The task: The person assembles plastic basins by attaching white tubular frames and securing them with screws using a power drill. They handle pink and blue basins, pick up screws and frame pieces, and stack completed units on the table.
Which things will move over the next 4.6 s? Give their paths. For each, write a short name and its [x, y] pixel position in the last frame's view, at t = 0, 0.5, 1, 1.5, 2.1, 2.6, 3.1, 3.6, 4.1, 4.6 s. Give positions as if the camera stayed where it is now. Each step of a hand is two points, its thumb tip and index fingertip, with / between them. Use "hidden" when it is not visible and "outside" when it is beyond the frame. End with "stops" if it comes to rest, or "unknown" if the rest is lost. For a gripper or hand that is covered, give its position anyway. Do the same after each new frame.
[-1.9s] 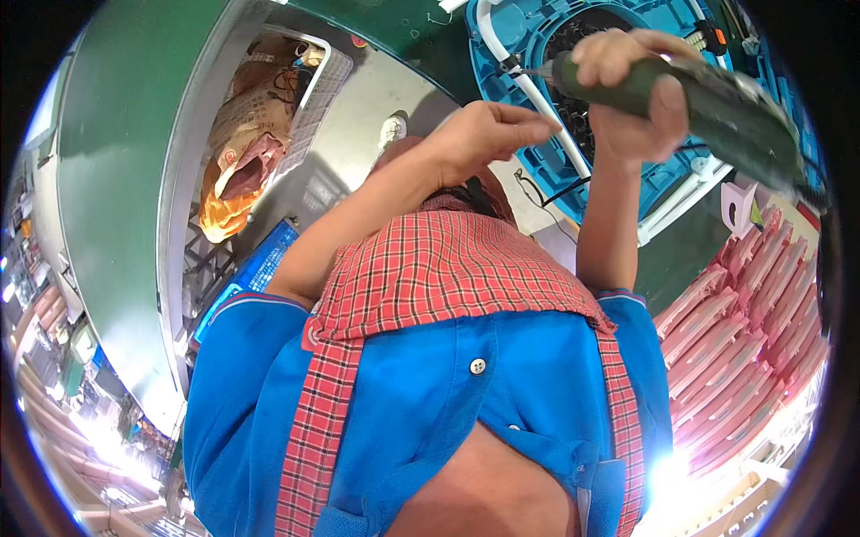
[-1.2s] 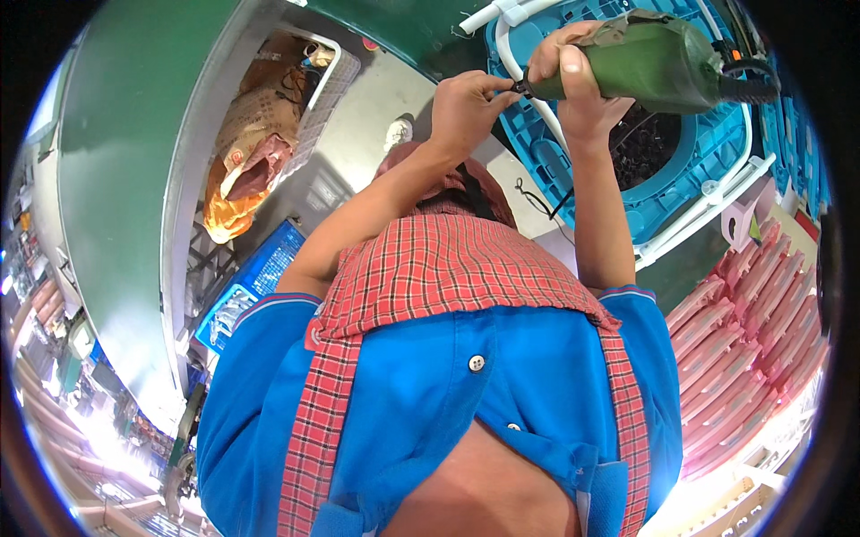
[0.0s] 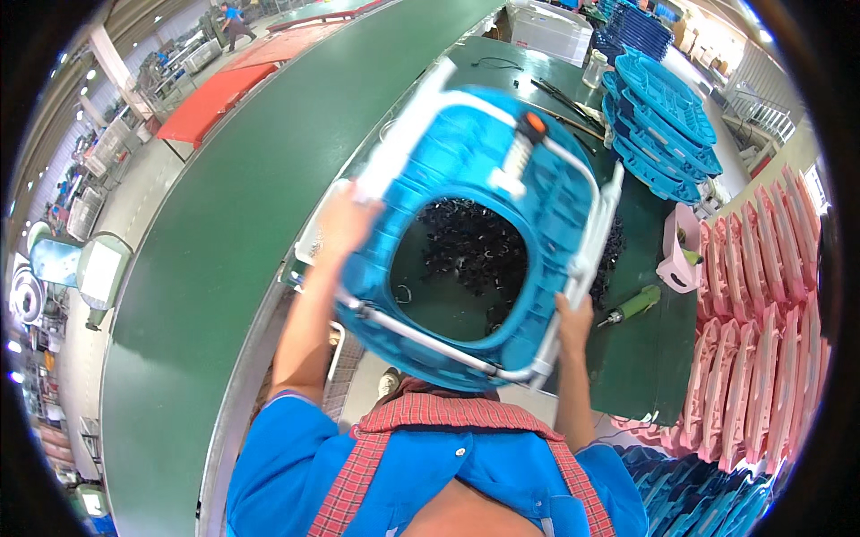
blue plastic basin with white frame: [470, 235] [192, 255] [261, 172] stops
pink plastic basin: hidden hidden hidden hidden hidden hidden [537, 265] [539, 237] [525, 255] [525, 255]
left hand: [374, 203]/[356, 184] [187, 272]/[182, 258] [406, 278]/[394, 225] [526, 319]/[532, 270] [699, 346]/[707, 321] [818, 315]/[819, 313] [357, 169]/[390, 156] [461, 357]/[455, 338] outside outside
right hand: [557, 295]/[568, 290] [310, 330]/[309, 326] [562, 293]/[591, 304] unknown

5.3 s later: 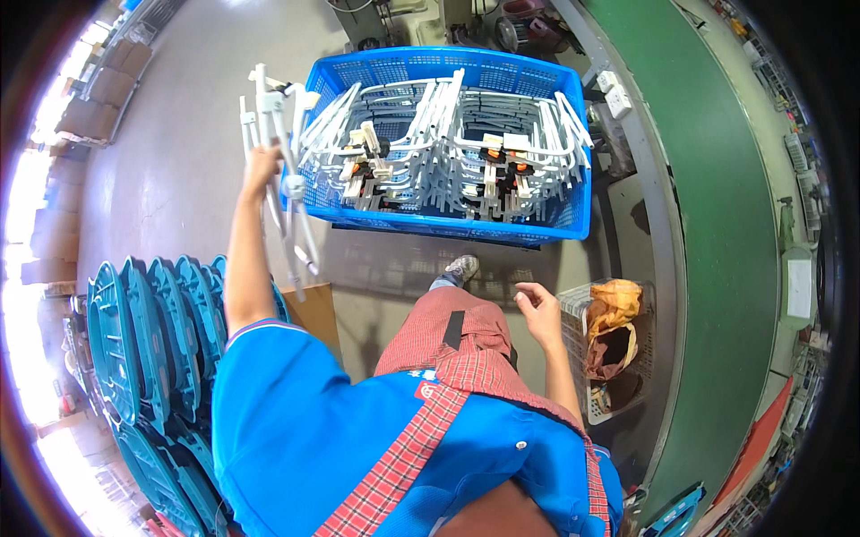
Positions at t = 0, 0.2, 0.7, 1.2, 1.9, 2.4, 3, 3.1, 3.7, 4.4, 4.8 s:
white tubular frame with orange knob: [282, 168] [306, 155] [671, 396] outside outside outside outside outside outside stops
left hand: [284, 150]/[288, 154] [278, 140]/[289, 136] [653, 339]/[654, 298] [649, 499]/[639, 488] outside outside outside outside outside [597, 535]/[604, 532] outside/[618, 536]
right hand: [517, 290]/[518, 279] [442, 340]/[486, 277] [628, 499]/[633, 498] outside outside outside outside outside outside outside outside

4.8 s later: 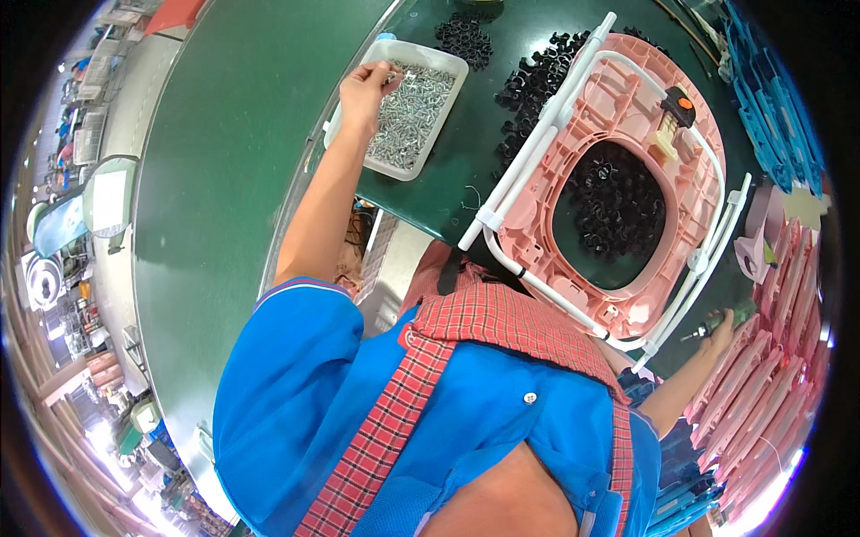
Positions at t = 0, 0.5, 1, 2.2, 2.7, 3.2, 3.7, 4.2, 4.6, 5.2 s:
green electric screwdriver: [723, 322] [779, 331] [778, 266] [751, 159] [723, 141] [703, 131] [772, 152] [733, 101] [719, 94] [748, 113]
small bunch of silver screws: [399, 75] [579, 106] [683, 212] [662, 154] [654, 175] [668, 155] [681, 136] [683, 142] [688, 143] [685, 102]
left hand: [387, 66]/[395, 70] [581, 93]/[585, 91] [689, 197]/[692, 210] [665, 141]/[666, 147] [658, 157]/[670, 167] [641, 142]/[650, 156] [689, 118]/[691, 131] [688, 127]/[696, 137] [695, 123]/[700, 132] [684, 93]/[685, 97]
right hand: [727, 306]/[725, 308] [790, 325]/[789, 305] [792, 285]/[787, 248] [776, 155]/[754, 127] [732, 111]/[717, 104] [713, 96]/[701, 91] [793, 157]/[776, 130] [744, 69]/[736, 66] [727, 57]/[719, 60] [776, 111]/[761, 92]

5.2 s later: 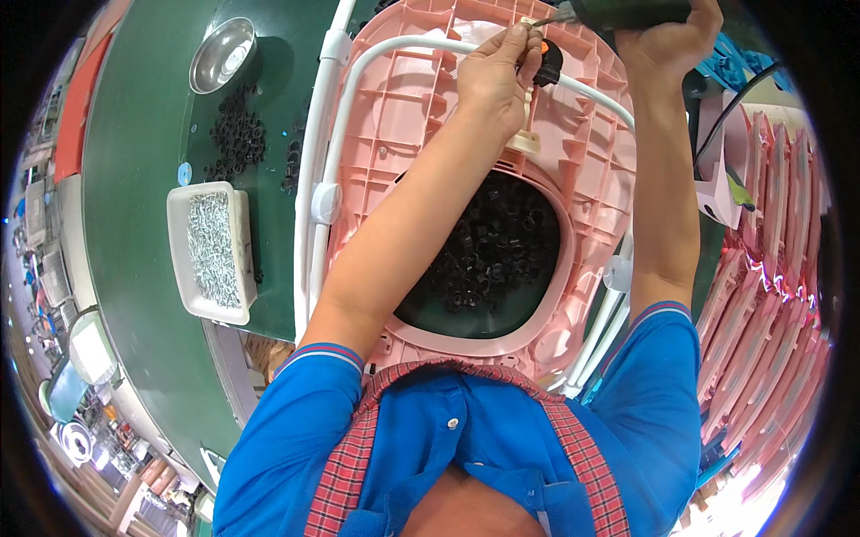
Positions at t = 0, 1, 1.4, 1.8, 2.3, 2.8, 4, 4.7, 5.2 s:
green electric screwdriver: [632, 12] [572, 3] [645, 150] [660, 217] [666, 275] [653, 321] [653, 321] [653, 289] [740, 83]
white tubular frame with orange knob: [473, 217] [473, 217] [473, 217] [473, 217] [473, 217] [476, 223] [497, 202] [478, 222] [478, 222]
left hand: [518, 28]/[525, 31] [573, 73]/[581, 105] [582, 82]/[587, 113] [584, 94]/[577, 111] [234, 200]/[259, 218] [452, 415]/[441, 411] [436, 298]/[416, 300] [548, 38]/[524, 34] [524, 19]/[516, 36]
right hand: outside outside outside outside [654, 289]/[675, 286] [454, 353]/[454, 330] [451, 376]/[458, 373] [640, 303]/[664, 299] [773, 77]/[756, 58]

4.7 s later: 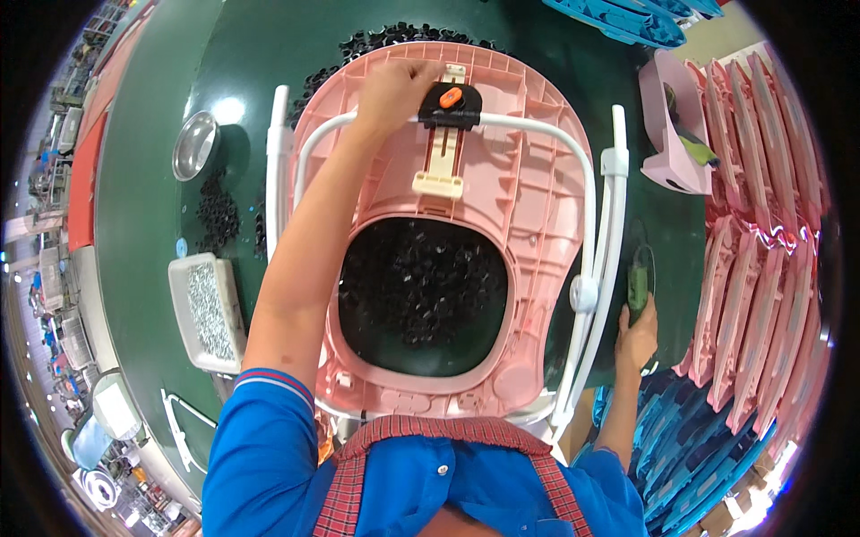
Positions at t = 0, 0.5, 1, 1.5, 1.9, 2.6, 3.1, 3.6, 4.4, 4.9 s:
green electric screwdriver: [637, 293] [628, 35] [489, 36] [496, 32] [497, 29] [502, 25] [492, 34] [478, 38] [664, 253] [634, 306]
left hand: [451, 76]/[436, 77] [426, 65]/[428, 82] [423, 61]/[427, 83] [420, 61]/[425, 84] [423, 61]/[426, 84] [423, 60]/[427, 84] [447, 82]/[438, 88] [431, 96]/[425, 101] [405, 195]/[418, 195] [400, 386]/[402, 399]
right hand: [626, 310]/[652, 300] [659, 4]/outside outside outside outside outside outside outside/[462, 6] [647, 259]/[672, 257] [553, 333]/[575, 322]

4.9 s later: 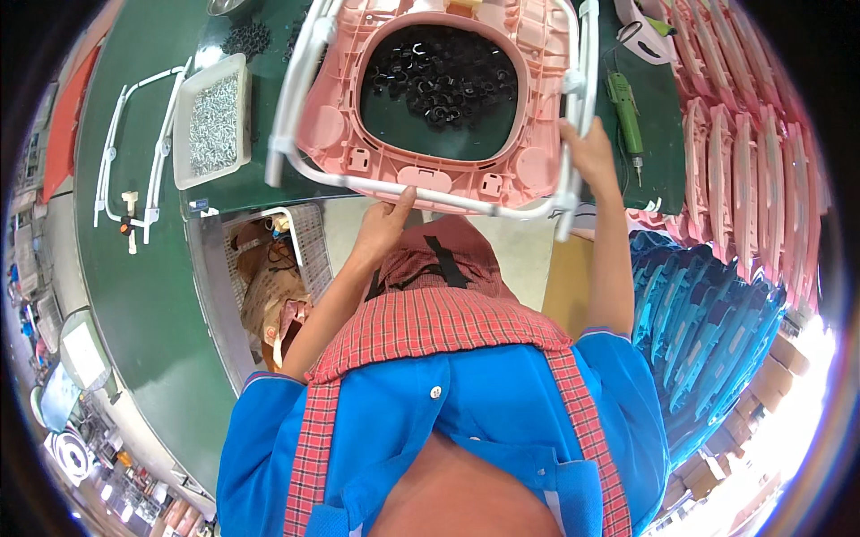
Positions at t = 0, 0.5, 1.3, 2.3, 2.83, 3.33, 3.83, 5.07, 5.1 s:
pink plastic basin: [441, 74] [389, 97] [450, 36] [468, 28] [458, 57] [453, 49] [422, 71] [434, 67] [432, 67]
white tubular frame with orange knob: [441, 83] [379, 103] [441, 20] [459, 9] [438, 45] [432, 39] [402, 70] [426, 72] [423, 72]
left hand: [404, 187]/[403, 220] [276, 180]/[269, 205] [551, 79]/[539, 67] [560, 64]/[547, 62] outside outside [262, 115]/[254, 143] [379, 194]/[373, 191] [381, 192]/[375, 189]
right hand: [558, 121]/[575, 125] [581, 141]/[583, 135] [547, 72]/[541, 68] [561, 69]/[549, 78] [564, 71]/[555, 76] [563, 76]/[550, 79] [590, 75]/[581, 63] outside outside

